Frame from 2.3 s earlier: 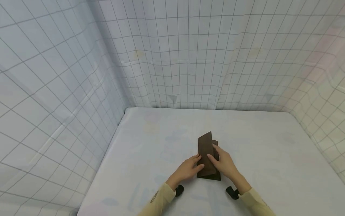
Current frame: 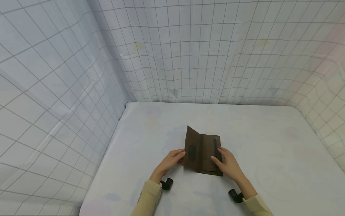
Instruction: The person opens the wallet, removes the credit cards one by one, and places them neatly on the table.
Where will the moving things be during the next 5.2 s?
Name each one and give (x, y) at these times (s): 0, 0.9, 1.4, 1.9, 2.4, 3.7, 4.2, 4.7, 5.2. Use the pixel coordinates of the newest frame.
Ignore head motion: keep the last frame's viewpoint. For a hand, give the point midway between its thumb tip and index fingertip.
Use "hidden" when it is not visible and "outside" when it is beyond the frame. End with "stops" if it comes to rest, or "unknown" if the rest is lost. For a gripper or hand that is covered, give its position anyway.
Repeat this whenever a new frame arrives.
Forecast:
left hand: (182, 152) (174, 159) (175, 159) (178, 156) (186, 157) (181, 165) (182, 165) (183, 168) (183, 168)
right hand: (209, 153) (210, 154) (210, 152) (200, 150) (190, 152) (201, 156) (200, 157) (199, 147) (194, 136)

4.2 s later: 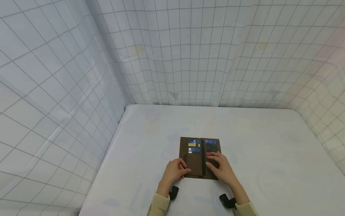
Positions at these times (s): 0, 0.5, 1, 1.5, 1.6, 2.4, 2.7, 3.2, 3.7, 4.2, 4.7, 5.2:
right hand: (201, 161) (200, 150) (195, 139) stops

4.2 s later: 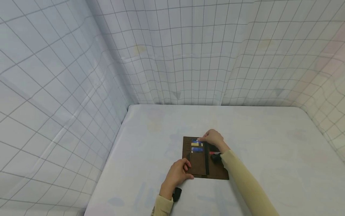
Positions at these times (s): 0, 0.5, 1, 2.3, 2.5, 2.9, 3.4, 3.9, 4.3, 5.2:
right hand: (196, 141) (196, 140) (196, 139) (195, 139) (195, 139) (196, 138) (196, 136) (195, 136) (196, 135) (197, 133)

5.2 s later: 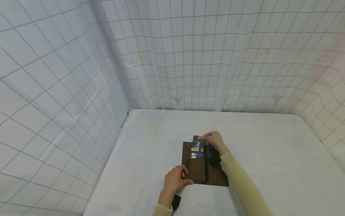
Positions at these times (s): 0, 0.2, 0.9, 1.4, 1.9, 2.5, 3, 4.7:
black VIP card: (198, 142) (199, 142) (199, 141) (200, 141) (200, 140) (203, 139) (206, 140) (221, 134)
right hand: (197, 138) (197, 137) (198, 137) (198, 137) (201, 135) (205, 137) (207, 139) (223, 137)

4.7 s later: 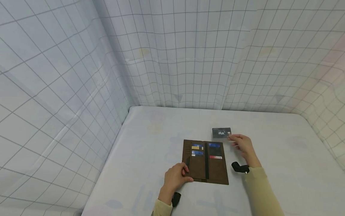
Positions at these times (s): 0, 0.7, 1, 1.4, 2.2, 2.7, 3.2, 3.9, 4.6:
black VIP card: (222, 133) (231, 133) (234, 134) (236, 135) (237, 139) stops
right hand: (224, 136) (233, 136) (236, 137) (238, 139) (238, 142) (238, 143) (240, 145) stops

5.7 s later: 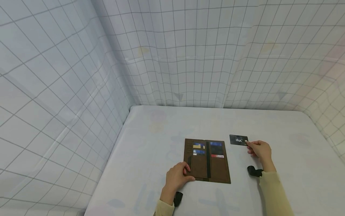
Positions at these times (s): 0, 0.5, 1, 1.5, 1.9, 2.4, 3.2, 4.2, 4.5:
right hand: (243, 144) (241, 141) (218, 138) (201, 142) (199, 144) stops

